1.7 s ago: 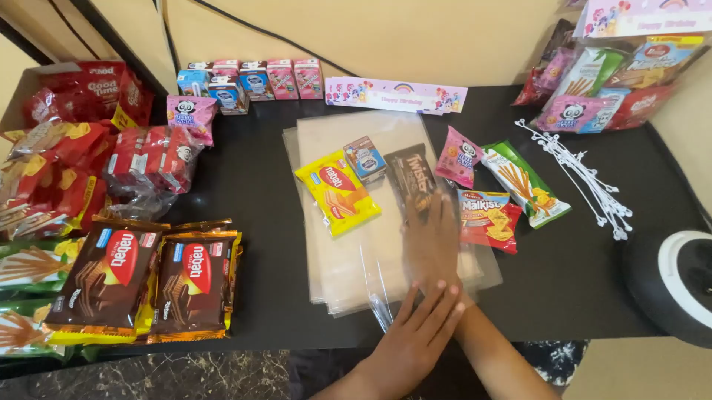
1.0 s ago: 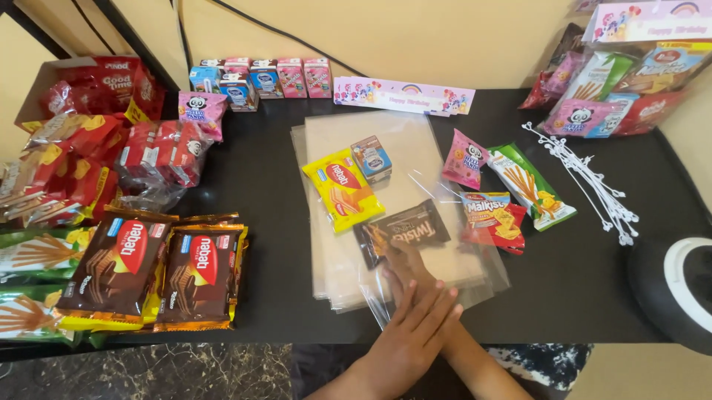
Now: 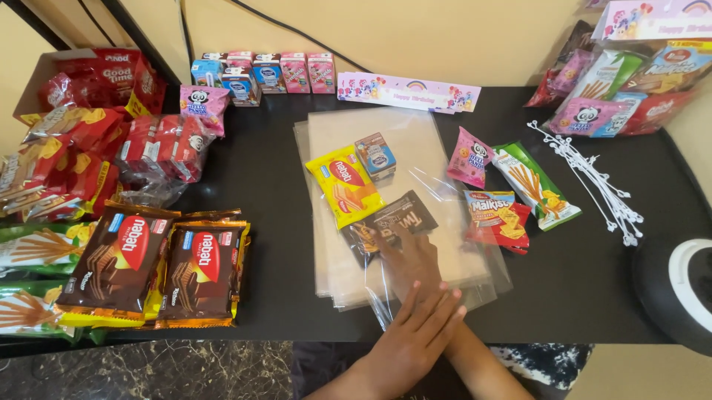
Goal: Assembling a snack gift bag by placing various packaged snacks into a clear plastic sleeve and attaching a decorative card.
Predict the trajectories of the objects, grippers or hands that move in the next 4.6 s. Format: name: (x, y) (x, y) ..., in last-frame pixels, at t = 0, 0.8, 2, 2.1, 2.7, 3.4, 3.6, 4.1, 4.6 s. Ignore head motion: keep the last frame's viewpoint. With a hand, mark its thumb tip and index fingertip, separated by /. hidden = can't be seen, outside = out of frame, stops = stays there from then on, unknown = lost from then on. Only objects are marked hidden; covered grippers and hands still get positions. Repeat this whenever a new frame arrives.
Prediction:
dark brown Twister packet: (389, 228) (420, 225) (410, 212) (409, 210) (411, 239) (394, 231) (390, 232) (383, 233) (383, 231)
right hand: (405, 257)/(400, 227) (427, 249)/(432, 216) (391, 243)/(424, 200) (400, 242)/(425, 205) (417, 260)/(413, 236) (402, 252)/(390, 224) (403, 254)/(386, 226) (397, 248)/(383, 228) (393, 257)/(388, 224)

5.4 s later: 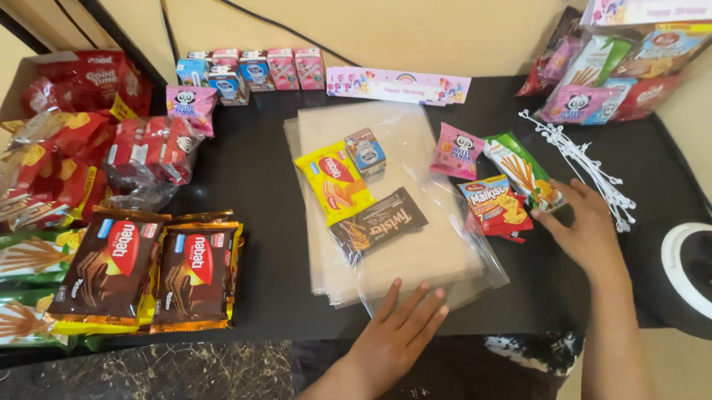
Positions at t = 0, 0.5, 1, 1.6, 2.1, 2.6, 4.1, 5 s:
green and white wafer stick packet: (523, 174) (566, 224) (528, 324) (439, 311) (433, 287) (421, 254) (442, 219) (458, 245)
left hand: (427, 327)/(446, 309) (433, 329)/(455, 311) (435, 321)/(463, 300) (441, 329)/(460, 304) (440, 328)/(456, 305) (439, 329)/(456, 306) (446, 323)/(465, 304) (442, 334)/(461, 316)
right hand: (537, 214)/(550, 180) (612, 261)/(615, 235) (558, 374)/(570, 342) (481, 336)/(468, 324) (459, 307)/(466, 284) (428, 295)/(445, 255) (451, 271)/(456, 242) (469, 290)/(461, 271)

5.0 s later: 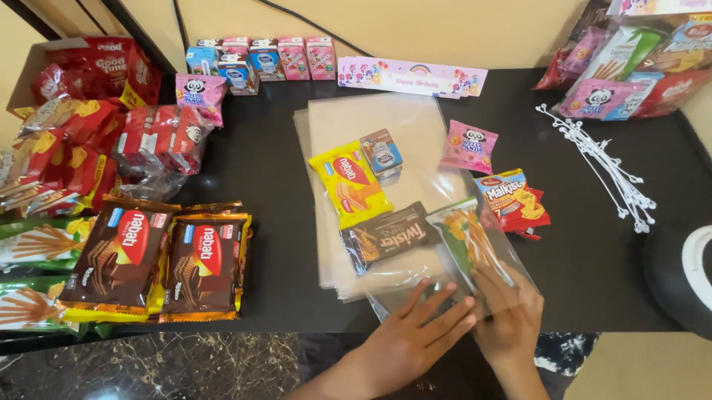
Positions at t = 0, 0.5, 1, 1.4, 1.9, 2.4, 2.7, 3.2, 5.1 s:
green and white wafer stick packet: (472, 244) (457, 221) (442, 187) (433, 171) (432, 169) (431, 163) stops
right hand: (480, 289)/(473, 271) (444, 269)/(452, 237) (419, 235)/(432, 194) (416, 211)/(427, 176) (417, 231)/(432, 193) (415, 230)/(412, 201) (409, 262)/(407, 227) (407, 255)/(411, 219) (410, 238)/(401, 216)

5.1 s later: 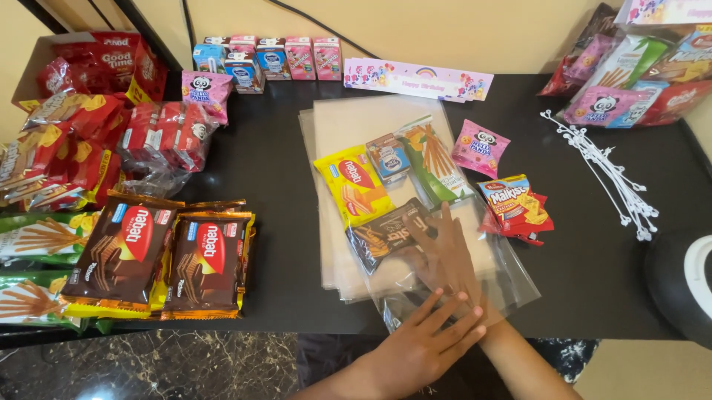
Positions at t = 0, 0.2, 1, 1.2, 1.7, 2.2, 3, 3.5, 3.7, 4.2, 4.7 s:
left hand: (463, 342)/(484, 328) (465, 344)/(485, 328) (463, 341)/(483, 327) (468, 340)/(489, 327) (462, 342)/(484, 328) (448, 356)/(483, 337) (345, 236)/(343, 211) (353, 238)/(344, 213) (355, 239)/(342, 212) (405, 253)/(397, 220) (408, 258)/(395, 223)
right hand: (412, 241)/(404, 219) (410, 242)/(411, 215) (407, 240)/(409, 210) (404, 241)/(413, 212) (393, 260)/(376, 230) (387, 263)/(386, 224) (411, 244)/(384, 232) (398, 246)/(377, 225) (393, 249)/(374, 226) (397, 250)/(382, 227) (407, 262)/(408, 225)

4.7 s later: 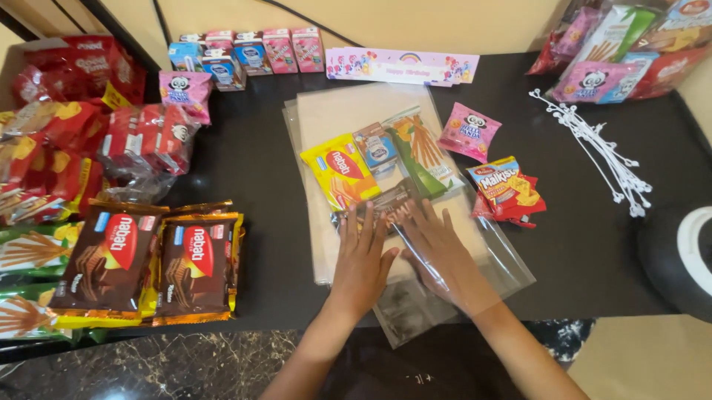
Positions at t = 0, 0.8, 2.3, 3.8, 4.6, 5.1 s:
Malkist cracker packet: (505, 188) (505, 188) (531, 347) (377, 209) (364, 187) (354, 181)
left hand: (399, 249)/(384, 215) (407, 267)/(395, 227) (433, 309)/(429, 316) (437, 334)/(437, 329) (436, 336)/(442, 328) (441, 338)/(445, 327)
right hand: (399, 253)/(398, 215) (479, 338)/(461, 311) (554, 333)/(563, 341) (394, 249)/(392, 230) (374, 219)/(365, 193) (367, 215)/(362, 195)

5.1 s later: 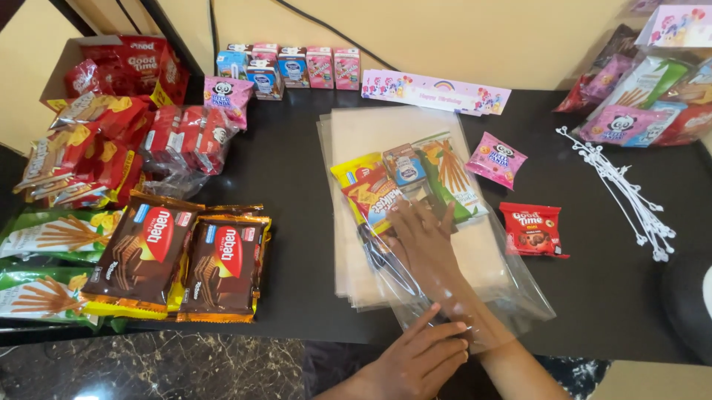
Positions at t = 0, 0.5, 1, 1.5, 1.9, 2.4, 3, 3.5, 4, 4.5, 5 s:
dark brown Twister packet: (405, 230) (405, 230) (405, 230) (405, 230) (405, 230) (405, 230) (406, 241) (413, 240) (420, 241) stops
Malkist cracker packet: (382, 200) (376, 190) (369, 188) stops
red Good Time cookie packet: (533, 230) (533, 230) (533, 230) (533, 230) (533, 230) (533, 230) (533, 230) (533, 230) (533, 230) (530, 236) (557, 268)
left hand: (465, 367)/(469, 356) (463, 360)/(465, 357) (461, 360)/(463, 356) (461, 361)/(462, 358) (456, 366)/(461, 358) (455, 363)/(460, 358) (456, 363)/(457, 359) (451, 360)/(454, 358) (469, 367)/(470, 359) (468, 371)/(476, 362) (503, 344)/(485, 289)
right hand: (392, 235)/(388, 215) (387, 231)/(383, 203) (379, 224)/(379, 200) (375, 227)/(364, 202) (371, 225)/(362, 197) (383, 235)/(378, 205) (393, 258)/(391, 221) (402, 276)/(412, 234) (560, 318)/(549, 314) (549, 228)/(549, 214) (595, 280)/(600, 263)

